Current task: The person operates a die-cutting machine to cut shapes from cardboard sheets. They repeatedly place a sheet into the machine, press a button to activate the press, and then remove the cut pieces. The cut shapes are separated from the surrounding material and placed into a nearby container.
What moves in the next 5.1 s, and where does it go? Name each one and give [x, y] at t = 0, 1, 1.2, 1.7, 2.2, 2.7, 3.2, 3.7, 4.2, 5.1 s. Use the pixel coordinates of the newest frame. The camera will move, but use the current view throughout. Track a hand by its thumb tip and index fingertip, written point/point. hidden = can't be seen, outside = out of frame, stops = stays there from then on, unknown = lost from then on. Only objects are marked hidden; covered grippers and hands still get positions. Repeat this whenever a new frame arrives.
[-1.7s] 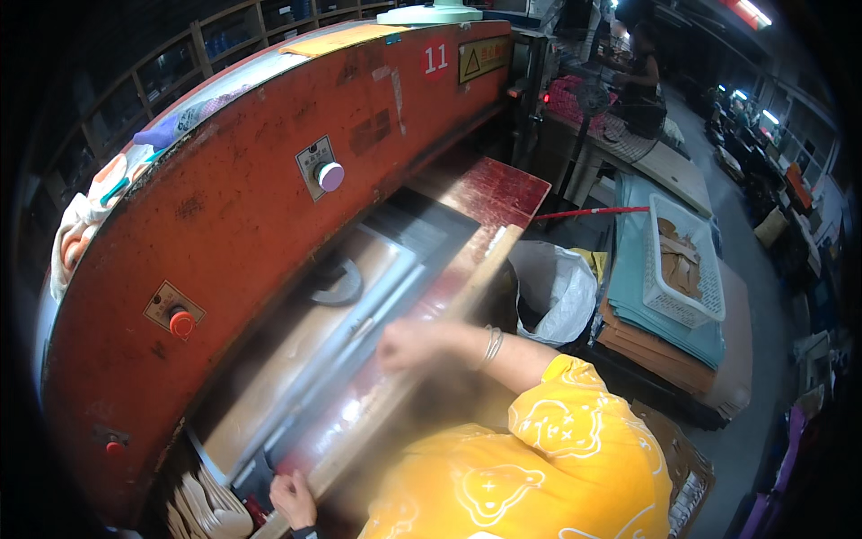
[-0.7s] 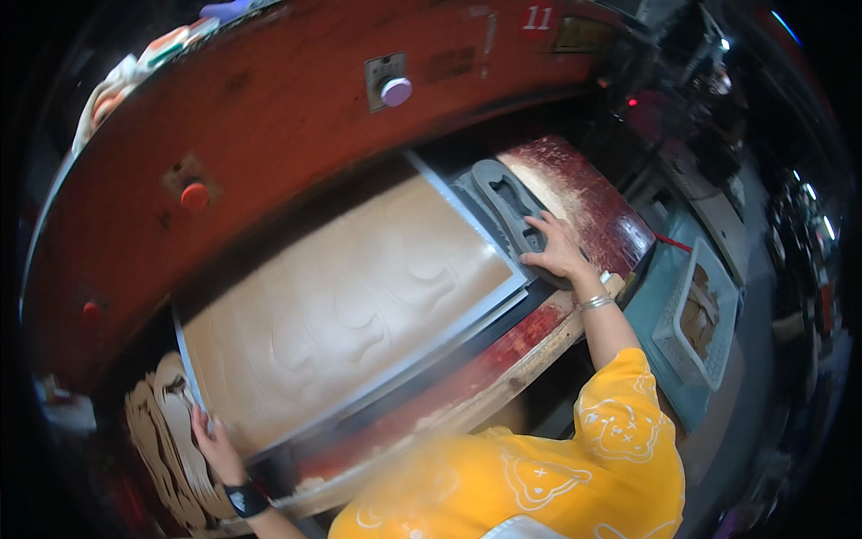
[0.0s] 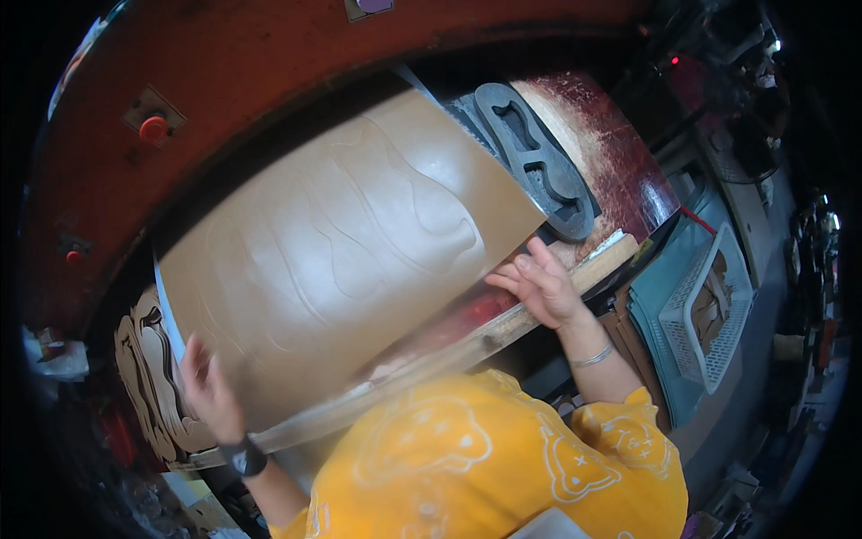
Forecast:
large brown sheet: [337, 256] [341, 256] [333, 257] [307, 281] [309, 288] [310, 297] [314, 289] [299, 284] [281, 252] [281, 249]
bunch of brown sole-shaped cutouts: [404, 195] [302, 215] [334, 247] [150, 175] [208, 232] [268, 280] [195, 322] [237, 335] [245, 310] [58, 253]
left hand: [217, 360]/[196, 338] [301, 276]/[327, 245] [344, 306]/[366, 277] [86, 208]/[84, 178] unknown
right hand: [523, 255]/[508, 224] [420, 301]/[394, 301] [417, 295]/[390, 293] [370, 346]/[350, 349] [356, 351]/[336, 352] [357, 347]/[333, 355] [302, 415]/[293, 408] [294, 404]/[287, 392] [281, 370]/[264, 350] [302, 371]/[302, 368]

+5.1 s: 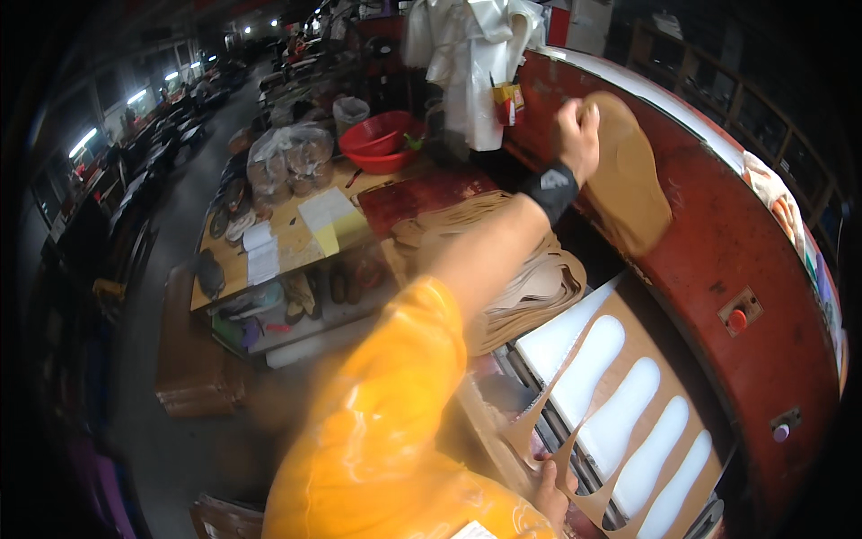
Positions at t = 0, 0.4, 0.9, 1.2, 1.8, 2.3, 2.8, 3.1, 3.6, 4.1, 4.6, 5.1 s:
large brown sheet: [613, 411] [631, 446] stops
bunch of brown sole-shaped cutouts: [622, 172] [705, 299] [685, 458] [661, 466] [711, 485] [675, 504] [710, 497] [700, 508] [706, 451] [685, 443] [697, 283] [536, 207]
bunch of brown inner offcuts: hidden hidden hidden hidden [624, 475] [575, 515] [591, 507] outside outside hidden hidden hidden
left hand: [599, 109]/[598, 120] [745, 245]/[744, 244] [684, 395]/[711, 375] [654, 424]/[669, 419] [740, 456]/[766, 443] [724, 436]/[723, 441] [716, 501]/[721, 494] [711, 475]/[709, 494] [739, 428]/[750, 442] [700, 437]/[718, 430] [699, 256]/[693, 252] [555, 177]/[550, 159]
right hand: [548, 467]/[542, 461] [648, 488]/[690, 452] [687, 515]/[697, 502] [666, 516]/[676, 505] [715, 511]/[716, 489] outside/[696, 512] [685, 520]/[712, 525] outside outside unknown

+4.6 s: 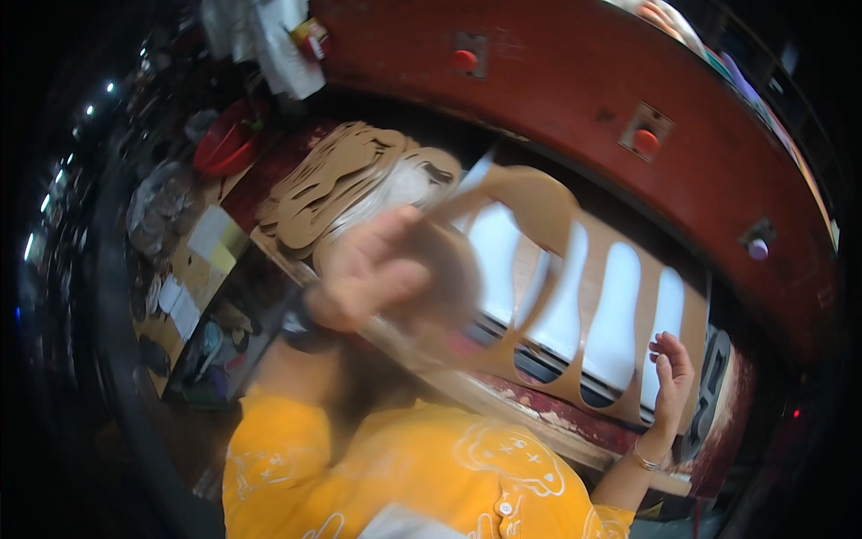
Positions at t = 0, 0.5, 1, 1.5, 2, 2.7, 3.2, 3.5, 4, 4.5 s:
gray sole-shaped cutting die: [708, 391] [708, 391] [708, 391] [708, 391] [710, 392] [707, 369] [532, 212] [513, 208] [513, 214] [497, 246]
large brown sheet: [582, 303] [582, 303] [568, 310] [548, 335] [573, 332] [576, 304] [574, 308] [574, 317] [560, 324] [560, 324]
red sliding press table with white cutting board: [498, 323] [498, 323] [498, 323] [498, 323] [498, 323] [498, 323] [498, 323] [498, 323] [498, 323] [519, 325]
bunch of brown sole-shaped cutouts: [478, 256] [331, 189] [337, 173] stops
left hand: [415, 264]/[440, 224] [328, 150]/[318, 133] [419, 299]/[418, 263] [379, 293]/[377, 260] [377, 274]/[379, 251] [423, 254]/[441, 235] [459, 264]/[467, 245] [460, 265]/[466, 246] [453, 269]/[459, 250] [445, 330]/[455, 307]
right hand: [660, 359]/[664, 336] [657, 384]/[665, 368] [691, 408]/[704, 402] [662, 471]/[664, 467] [671, 452]/[686, 441] [690, 385]/[709, 359] [520, 256]/[539, 219] [489, 226]/[511, 196] [523, 244]/[548, 214] [785, 294]/[803, 321]

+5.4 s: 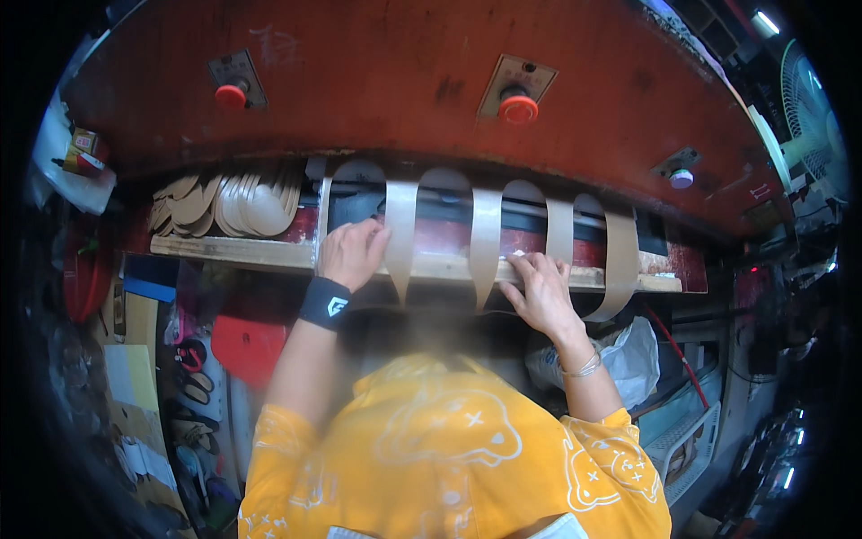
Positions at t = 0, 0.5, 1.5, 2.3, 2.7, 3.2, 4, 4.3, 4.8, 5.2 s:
gray sole-shaped cutting die: [405, 129] [407, 121] [481, 130] hidden hidden [479, 123] [550, 131] [553, 153] [544, 154] [536, 154]
red sliding press table with white cutting board: [424, 216] [423, 245] [437, 259] [439, 224] [442, 217] [430, 253] [439, 250] [448, 226] [429, 203] [401, 176]
left hand: [386, 233]/[378, 235] [401, 240]/[386, 249] [407, 240]/[396, 244] [402, 220]/[391, 228] [407, 217]/[394, 229] [413, 229]/[398, 239] [420, 223]/[410, 230] [416, 216]/[405, 225] [428, 217]/[424, 230] [400, 240]/[396, 246]
right hand: [509, 285]/[514, 265] [417, 158]/[434, 109] [555, 117]/[581, 94] [532, 259]/[530, 241] [525, 269]/[528, 253] [469, 148]/[478, 104] [561, 140]/[575, 113] [664, 98]/[695, 109] [598, 224]/[599, 214] [562, 261]/[575, 239]

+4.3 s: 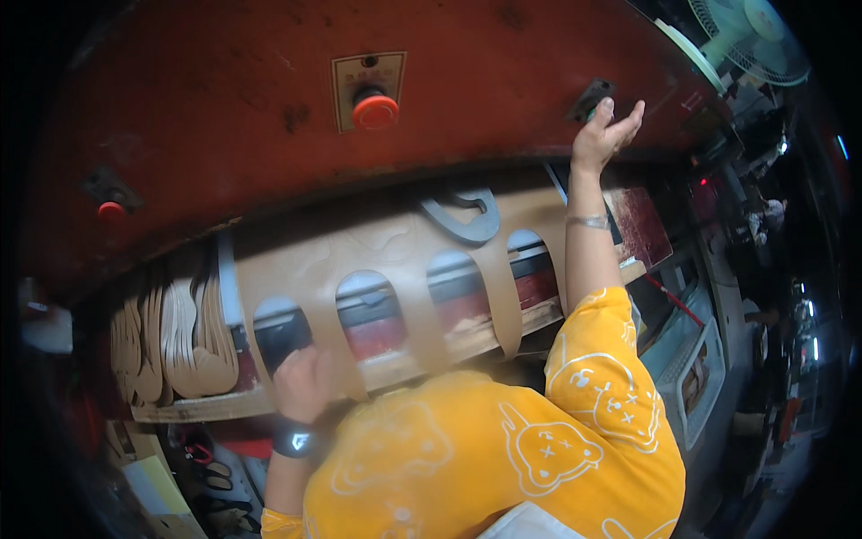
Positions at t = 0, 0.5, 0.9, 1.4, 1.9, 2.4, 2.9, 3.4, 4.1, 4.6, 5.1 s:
gray sole-shaped cutting die: [461, 213] [448, 221] [438, 228] [424, 238] [445, 199] [499, 209] hidden hidden [514, 280] [562, 297] [613, 314]
large brown sheet: [397, 267] [397, 267] [397, 267] [397, 267] [397, 267] [397, 267] [397, 267] [397, 267] [397, 267] [397, 267] [412, 351]
red sliding press table with white cutting board: [377, 296] [360, 258] [327, 222] [370, 314] [353, 362] [367, 349] [385, 298] [403, 274] [405, 342] [418, 368] [418, 368]
left hand: [325, 354]/[318, 364] [337, 351]/[340, 357] [319, 387]/[319, 386] [282, 393]/[279, 401] [266, 410]/[261, 417] [277, 407]/[270, 416] [278, 402]/[272, 412] [272, 391]/[266, 402] [319, 462]/[313, 468] [262, 517]/[254, 504] [240, 457]/[227, 436]
right hand: [594, 96]/[638, 98] [536, 275]/[535, 258] [502, 336]/[512, 304] [449, 287]/[479, 232] [455, 256]/[455, 195] [521, 187]/[553, 156] [607, 215]/[631, 202] [488, 361]/[485, 349] [502, 328]/[531, 274] [574, 361]/[582, 312] [599, 373]/[596, 373]

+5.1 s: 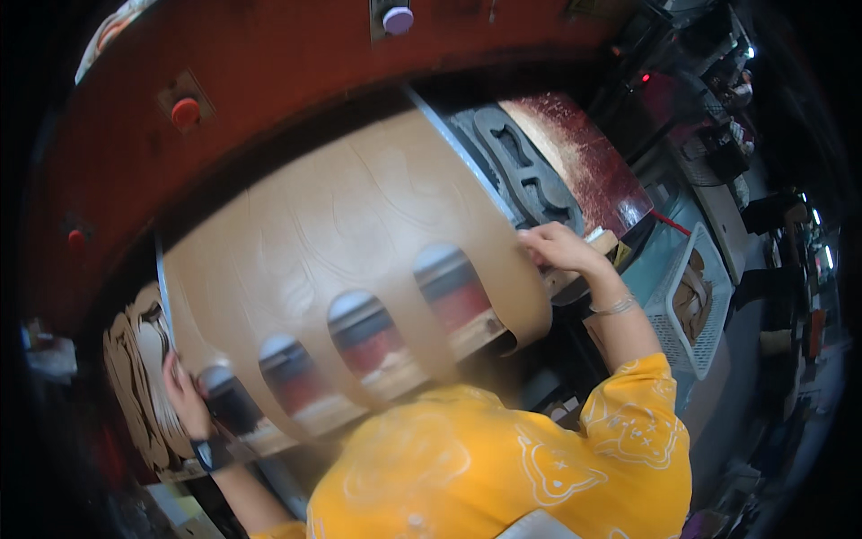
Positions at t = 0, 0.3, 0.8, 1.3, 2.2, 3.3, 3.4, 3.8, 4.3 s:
large brown sheet: [343, 263] [343, 278] [330, 266] [337, 270] [331, 276] [337, 284] [341, 287] [344, 275] [348, 274]
bunch of brown sole-shaped cutouts: [411, 189] [411, 189] [424, 242] [240, 88] [367, 266] [189, 138] [209, 170] [305, 287] hidden
left hand: [180, 364]/[174, 351] [186, 400]/[183, 393] [469, 302]/[472, 244] [187, 38]/[202, 30] [408, 329]/[397, 281] [121, 95]/[128, 81] unknown
right hand: [520, 230]/[528, 239] [534, 286]/[540, 294] [495, 248]/[471, 253] [505, 262]/[507, 263] [440, 270]/[439, 284] [441, 294]/[422, 278] [423, 289]/[411, 274] [343, 328]/[354, 339] [350, 340]/[350, 325]

